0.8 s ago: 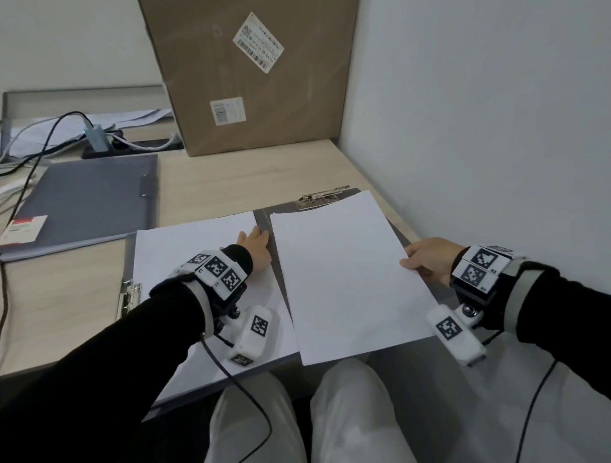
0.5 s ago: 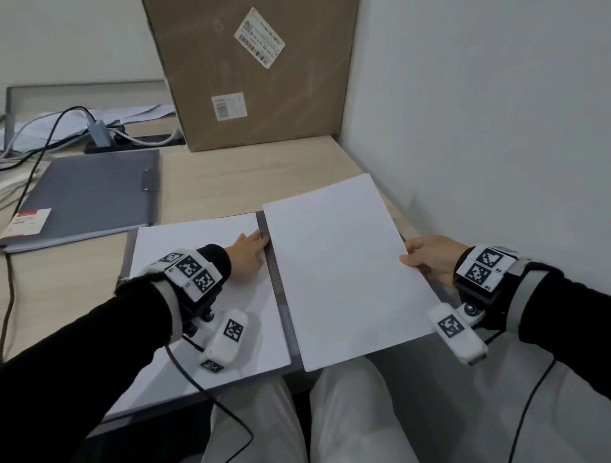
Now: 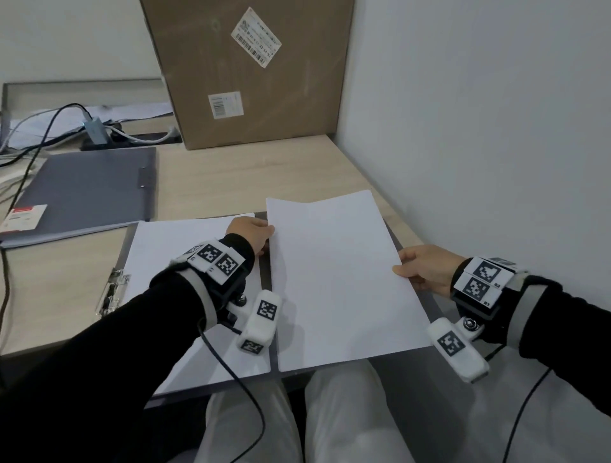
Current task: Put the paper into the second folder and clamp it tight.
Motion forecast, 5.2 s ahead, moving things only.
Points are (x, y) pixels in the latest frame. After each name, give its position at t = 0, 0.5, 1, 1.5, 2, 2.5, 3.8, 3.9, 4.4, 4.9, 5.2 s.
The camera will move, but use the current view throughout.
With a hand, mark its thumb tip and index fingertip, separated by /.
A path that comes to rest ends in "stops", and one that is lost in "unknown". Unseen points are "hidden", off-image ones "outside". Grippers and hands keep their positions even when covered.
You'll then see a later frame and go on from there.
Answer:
white paper sheets: (339, 280) (345, 295) (345, 288) (342, 281) (344, 279) (345, 278) (345, 277) (343, 278) (352, 282) stops
left hand: (273, 227)/(278, 229) (270, 249)/(271, 242) (274, 243)/(276, 233) (276, 240)/(277, 231) (282, 237)/(278, 230) (282, 237)/(276, 227) (292, 238)/(291, 227) (288, 232)/(289, 223) (283, 242)/(288, 222) stops
right hand: (394, 271)/(390, 268) (396, 271)/(400, 272) (399, 259)/(400, 259) (400, 253)/(396, 249) (406, 263)/(398, 252) (404, 270)/(409, 254) (378, 263)/(388, 233) (362, 242)/(374, 222) (337, 204)/(352, 204) (324, 215)/(300, 197) (327, 219)/(299, 201)

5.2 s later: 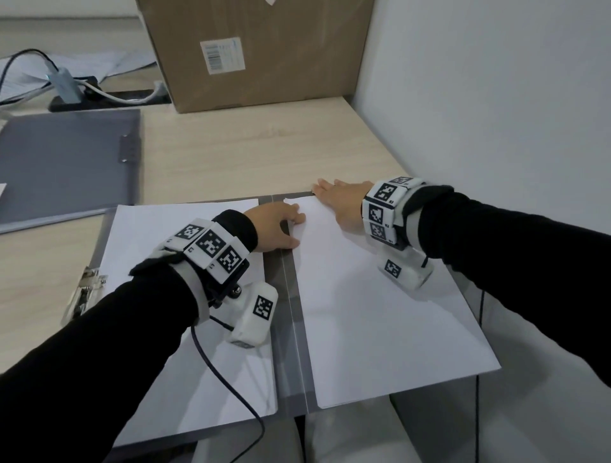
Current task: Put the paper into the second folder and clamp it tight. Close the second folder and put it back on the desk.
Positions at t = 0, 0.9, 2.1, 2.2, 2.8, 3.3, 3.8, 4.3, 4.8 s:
white paper sheets: (374, 291) (370, 278) (361, 193) (322, 189) hidden hidden hidden hidden hidden
grey folder with metal clamps: (284, 298) (285, 303) (328, 362) (307, 352) (221, 270) (222, 256) (304, 196) (241, 183) (79, 158)
left hand: (298, 239)/(303, 212) (215, 258)/(225, 240) (200, 282)/(192, 258) (169, 270)/(167, 250) (113, 265)/(110, 271) (168, 249)/(171, 247) (231, 218)/(238, 244) (195, 224)/(200, 200) (9, 193)/(16, 181)
right hand: (349, 209)/(315, 183) (444, 284)/(451, 252) (396, 192)/(399, 135) (342, 201)/(350, 130) (207, 373)/(185, 325) (276, 308)/(243, 255) (335, 199)/(338, 178) (322, 193)/(326, 181) (170, 192)/(166, 186)

